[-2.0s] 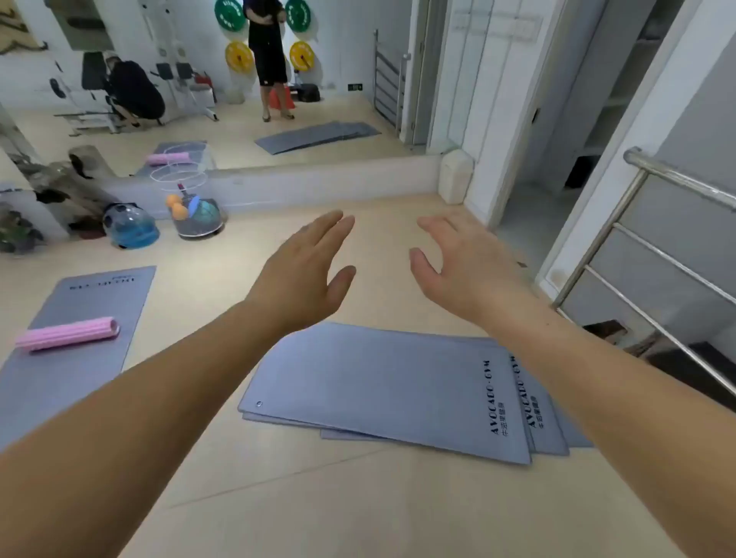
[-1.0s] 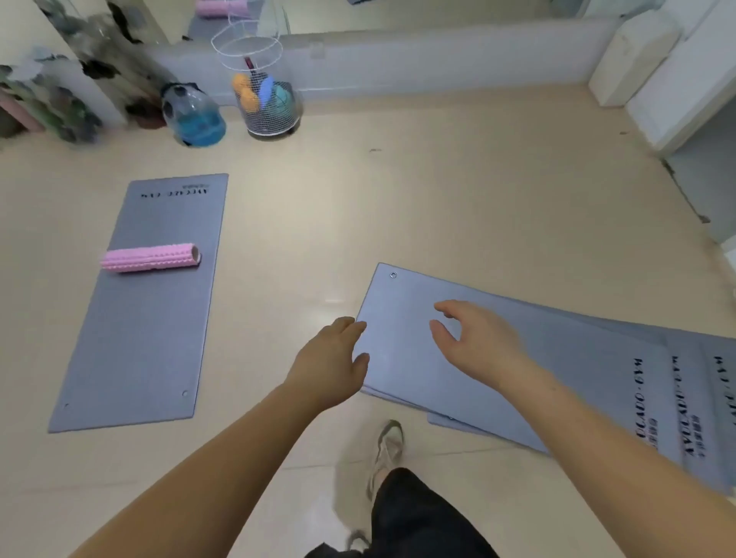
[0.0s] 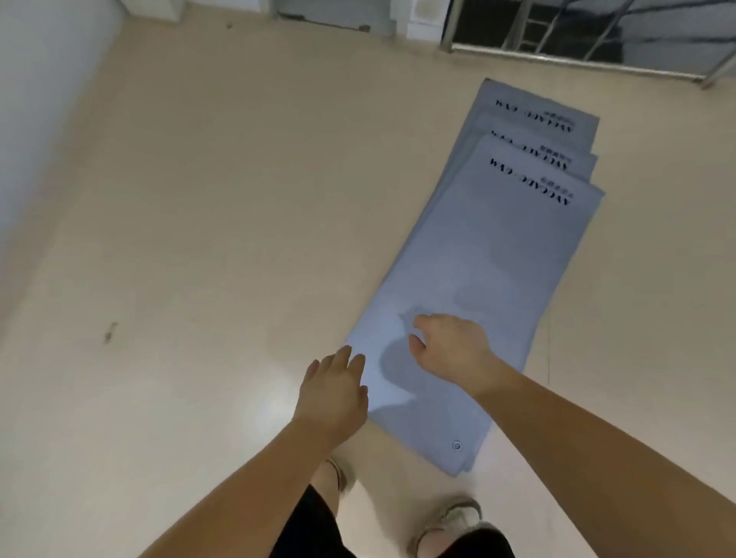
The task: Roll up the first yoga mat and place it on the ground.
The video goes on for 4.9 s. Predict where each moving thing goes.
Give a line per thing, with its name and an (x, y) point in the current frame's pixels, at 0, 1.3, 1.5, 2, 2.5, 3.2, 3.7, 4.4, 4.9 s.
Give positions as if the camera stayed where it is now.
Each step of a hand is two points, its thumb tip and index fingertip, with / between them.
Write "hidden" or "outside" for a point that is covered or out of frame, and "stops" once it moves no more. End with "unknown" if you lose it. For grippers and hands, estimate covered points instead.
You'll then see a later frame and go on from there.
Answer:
blue yoga mat with black underside: (483, 282) (483, 282) (443, 323) (450, 334) (451, 316) (455, 318) (452, 318) (449, 315) (437, 336)
left hand: (359, 384)/(359, 356) (355, 406)/(370, 388) (357, 405)/(357, 397) (392, 426)/(388, 424) (415, 379)/(410, 376) (398, 390)/(432, 367) (392, 383)/(419, 363) (399, 373)/(422, 351) (386, 397)/(417, 386)
right hand: (415, 332)/(424, 334) (394, 409)/(397, 398) (383, 426)/(391, 408) (422, 455)/(413, 432) (441, 401)/(446, 410) (426, 401)/(450, 372) (427, 401)/(445, 370) (426, 394)/(439, 361) (426, 426)/(431, 395)

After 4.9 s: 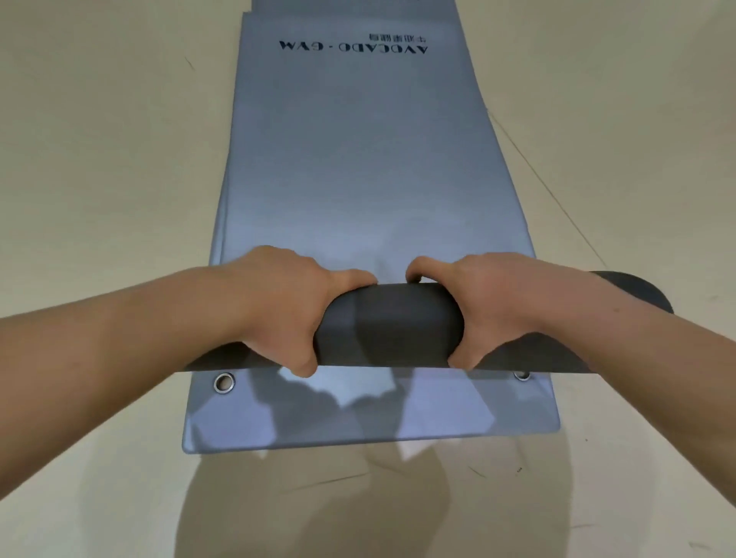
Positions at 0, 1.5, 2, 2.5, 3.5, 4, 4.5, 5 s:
blue yoga mat with black underside: (374, 247) (381, 245) (379, 246) (383, 289) (375, 264) (378, 275) (377, 240) (368, 215)
left hand: (310, 360)/(377, 285) (329, 325)/(358, 239) (327, 321)/(354, 231) (316, 371)/(359, 298) (328, 338)/(343, 247) (329, 295)/(329, 221) (335, 314)/(329, 213) (319, 292)/(310, 185)
right hand: (455, 368)/(420, 290) (405, 320)/(382, 223) (407, 333)/(397, 219) (434, 356)/(391, 257) (414, 330)/(384, 235) (418, 323)/(393, 233) (389, 247)/(381, 180) (369, 282)/(361, 168)

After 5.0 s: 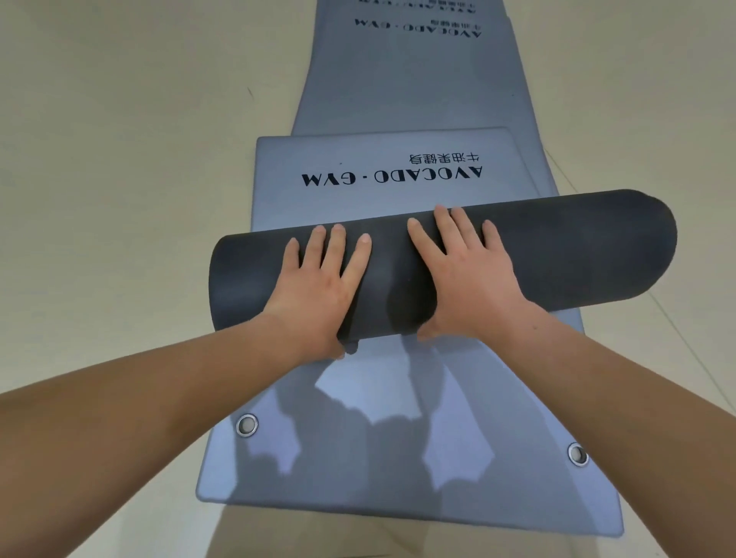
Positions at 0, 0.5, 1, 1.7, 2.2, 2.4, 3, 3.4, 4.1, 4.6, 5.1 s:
blue yoga mat with black underside: (414, 259) (418, 283) (464, 408) (451, 333) (459, 333) (452, 331) (439, 310) (447, 302) (451, 293) (269, 273) outside
left hand: (357, 342)/(360, 230) (357, 360)/(371, 259) (364, 422)/(387, 321) (358, 386)/(383, 279) (391, 379)/(398, 326) (386, 360)/(363, 284) (375, 350)/(361, 271) (390, 372)/(377, 311) (413, 388)/(398, 354) (222, 360)/(236, 339) outside
right hand: (413, 339)/(415, 215) (447, 344)/(423, 248) (490, 498)/(424, 333) (430, 395)/(408, 262) (450, 299)/(467, 257) (419, 303)/(453, 252) (442, 332)/(458, 352) (468, 333)/(468, 337) (468, 376)/(471, 346) (285, 333)/(316, 304) outside

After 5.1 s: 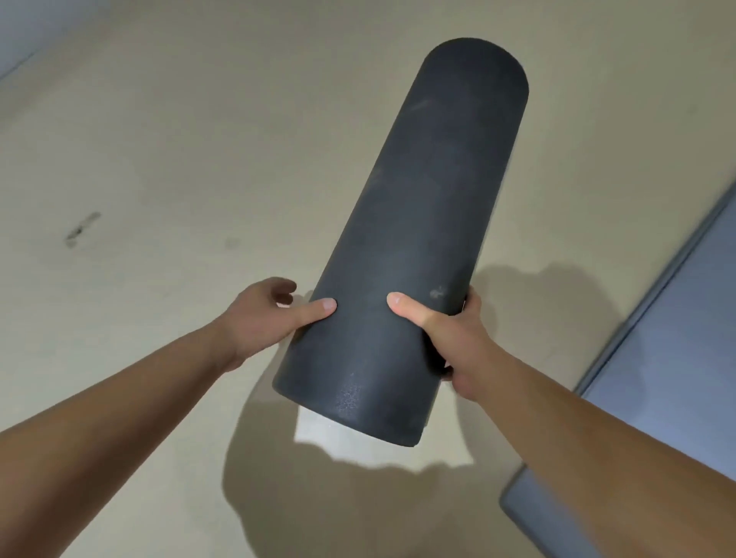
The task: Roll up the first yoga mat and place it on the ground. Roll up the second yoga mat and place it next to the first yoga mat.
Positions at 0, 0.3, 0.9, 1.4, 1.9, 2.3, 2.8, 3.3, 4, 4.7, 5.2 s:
blue yoga mat with black underside: (414, 236) (392, 229) (367, 217) (314, 176) (300, 173) (308, 170) (313, 169) (307, 165) (299, 168) (295, 172) (460, 204)
left hand: (335, 303)/(301, 291) (421, 379)/(347, 301) (326, 345)/(280, 263) (302, 295)/(253, 232) (311, 312)/(248, 230) (299, 321)/(253, 232) (295, 296)/(253, 215) (284, 292)/(250, 216) (278, 301)/(224, 217) (317, 278)/(299, 243) (678, 442)/(694, 384)
right hand: (386, 296)/(437, 278) (378, 285)/(426, 267) (329, 328)/(364, 291) (288, 269)/(331, 242) (294, 265)/(335, 243) (300, 283)/(333, 261) (319, 287)/(336, 275) (313, 274)/(340, 256) (274, 279)/(328, 242) (329, 296)/(345, 309) (729, 467)/(721, 455)

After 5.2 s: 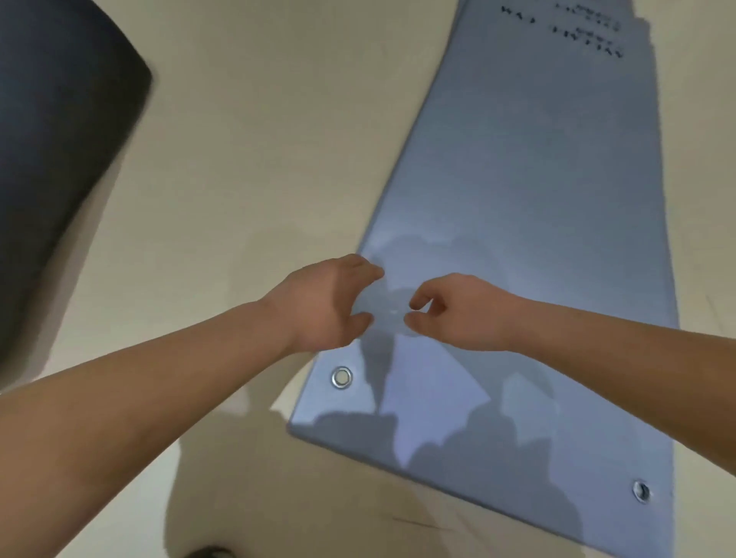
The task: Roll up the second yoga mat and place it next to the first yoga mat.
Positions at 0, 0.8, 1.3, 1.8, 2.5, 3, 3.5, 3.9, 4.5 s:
blue yoga mat with black underside: (529, 219) (529, 219) (539, 241) (547, 210) (529, 221) (523, 230) (520, 254) (514, 301) (517, 285)
left hand: (372, 311)/(380, 262) (415, 473)/(441, 413) (531, 353)/(523, 348) (530, 258)/(547, 245) (503, 330)/(566, 267) (471, 331)/(530, 266) (502, 363)/(542, 321) (519, 402)/(553, 361) (553, 384)/(531, 309)
right hand: (403, 314)/(411, 309) (507, 469)/(502, 450) (598, 452)/(576, 442) (663, 317)/(660, 340) (557, 372)/(587, 265) (550, 356)/(559, 258) (597, 392)/(567, 318) (668, 486)/(573, 396) (627, 346)/(612, 293)

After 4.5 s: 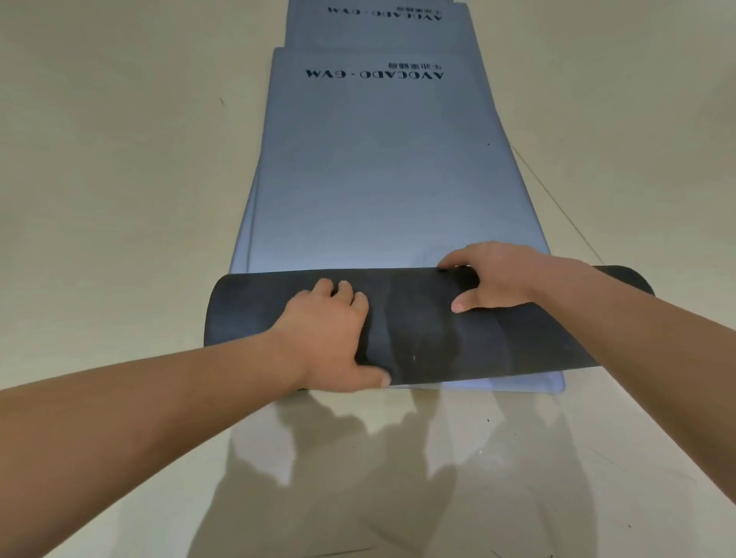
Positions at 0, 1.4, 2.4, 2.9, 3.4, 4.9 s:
blue yoga mat with black underside: (397, 276) (395, 306) (395, 267) (406, 312) (409, 287) (406, 296)
left hand: (384, 372)/(359, 306) (344, 330)/(357, 267) (328, 335)/(347, 264) (340, 353)/(352, 279) (342, 381)/(342, 274) (328, 385)/(331, 261)
right hand: (451, 310)/(435, 263) (423, 406)/(382, 288) (418, 338)/(399, 252) (443, 343)/(424, 259) (431, 373)/(400, 257) (399, 298)/(387, 214)

